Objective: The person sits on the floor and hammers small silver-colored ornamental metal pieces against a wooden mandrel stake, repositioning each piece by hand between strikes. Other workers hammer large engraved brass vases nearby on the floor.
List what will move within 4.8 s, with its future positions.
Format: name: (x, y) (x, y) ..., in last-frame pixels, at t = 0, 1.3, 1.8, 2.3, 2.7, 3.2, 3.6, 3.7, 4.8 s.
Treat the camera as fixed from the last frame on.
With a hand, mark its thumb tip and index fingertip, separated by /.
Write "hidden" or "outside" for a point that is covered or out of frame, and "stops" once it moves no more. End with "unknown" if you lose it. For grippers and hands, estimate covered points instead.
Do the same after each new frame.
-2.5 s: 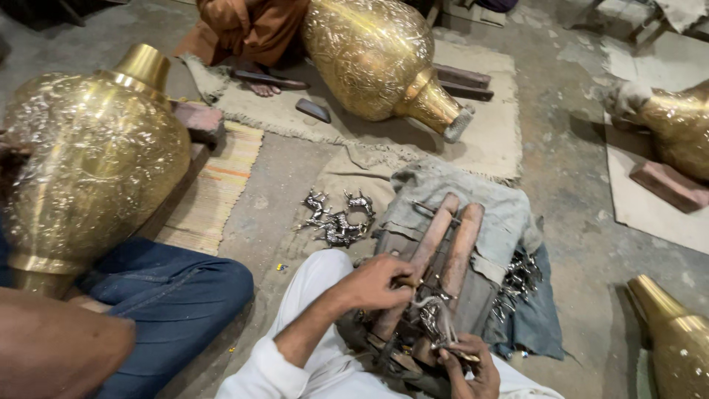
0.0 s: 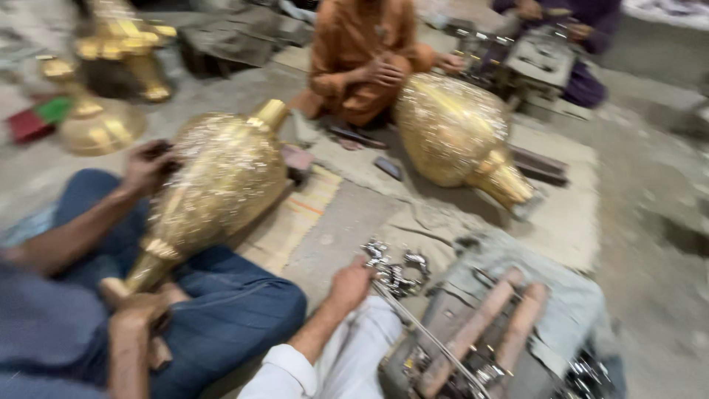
small metal chisel: hidden hidden hidden hidden hidden hidden (463, 397) (479, 384) (445, 336)
thin gray strap: (427, 335) (457, 364) (461, 377) (459, 373) (476, 392) (429, 347) (418, 336) (416, 333) (421, 338)
left hand: (372, 273)/(378, 271) (433, 306)/(432, 307) (426, 308)/(430, 307) (415, 300)/(425, 287) (437, 357)/(446, 341) outside outside/(477, 385) (483, 395)/(490, 369) (454, 349)/(453, 335)
right hand: (470, 387)/(493, 366) outside outside outside outside outside outside outside outside

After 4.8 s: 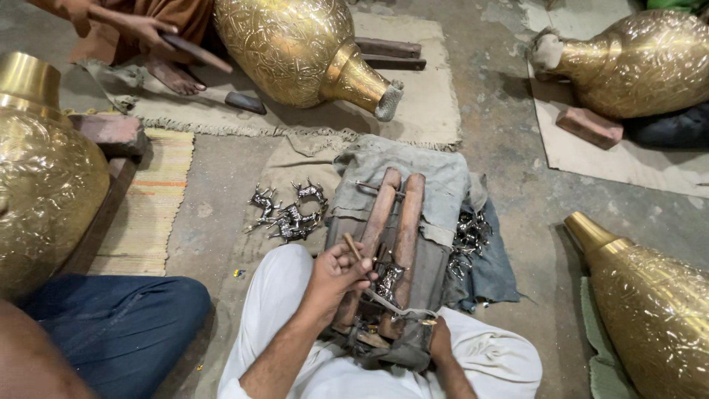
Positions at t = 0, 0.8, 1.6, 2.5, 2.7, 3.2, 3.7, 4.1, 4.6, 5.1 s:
long dark wooden striking bar: hidden (487, 306) (488, 247) (509, 236) (509, 237) (500, 241) (500, 241) (496, 240) (501, 238) (488, 236)
small metal chisel: (357, 253) (386, 259) (380, 271) (384, 266) stops
left hand: (366, 261)/(363, 248) (393, 270)/(387, 252) (392, 274)/(384, 248) (392, 276)/(388, 256) (391, 278)/(389, 256) (393, 279)/(391, 260) (389, 284)/(387, 267) stops
right hand: (426, 297)/(415, 297) (475, 304)/(469, 302) (482, 244)/(475, 226) (496, 240)/(485, 220) (498, 239)/(487, 224) (502, 250)/(487, 227) (491, 243)/(483, 228) (489, 243)/(476, 227) (479, 239)/(475, 224) (493, 245)/(478, 217)

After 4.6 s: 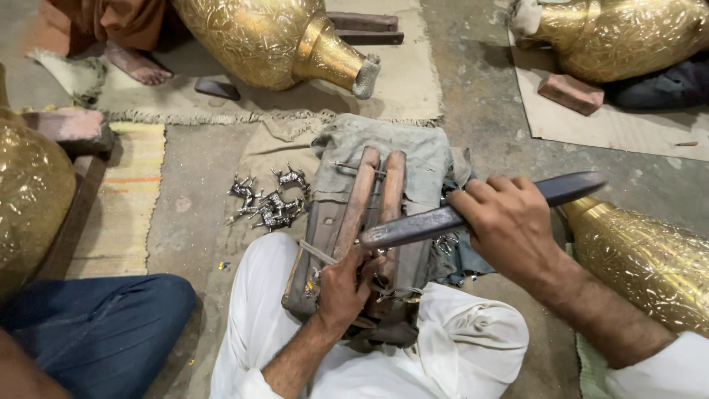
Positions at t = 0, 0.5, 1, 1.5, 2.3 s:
long dark wooden striking bar: (483, 211) (470, 209) (479, 212) (476, 211) (468, 198)
right hand: (462, 213)/(457, 198) (476, 218)/(459, 191) (464, 209)/(459, 200) (479, 222)/(458, 201) (473, 208)/(463, 185)

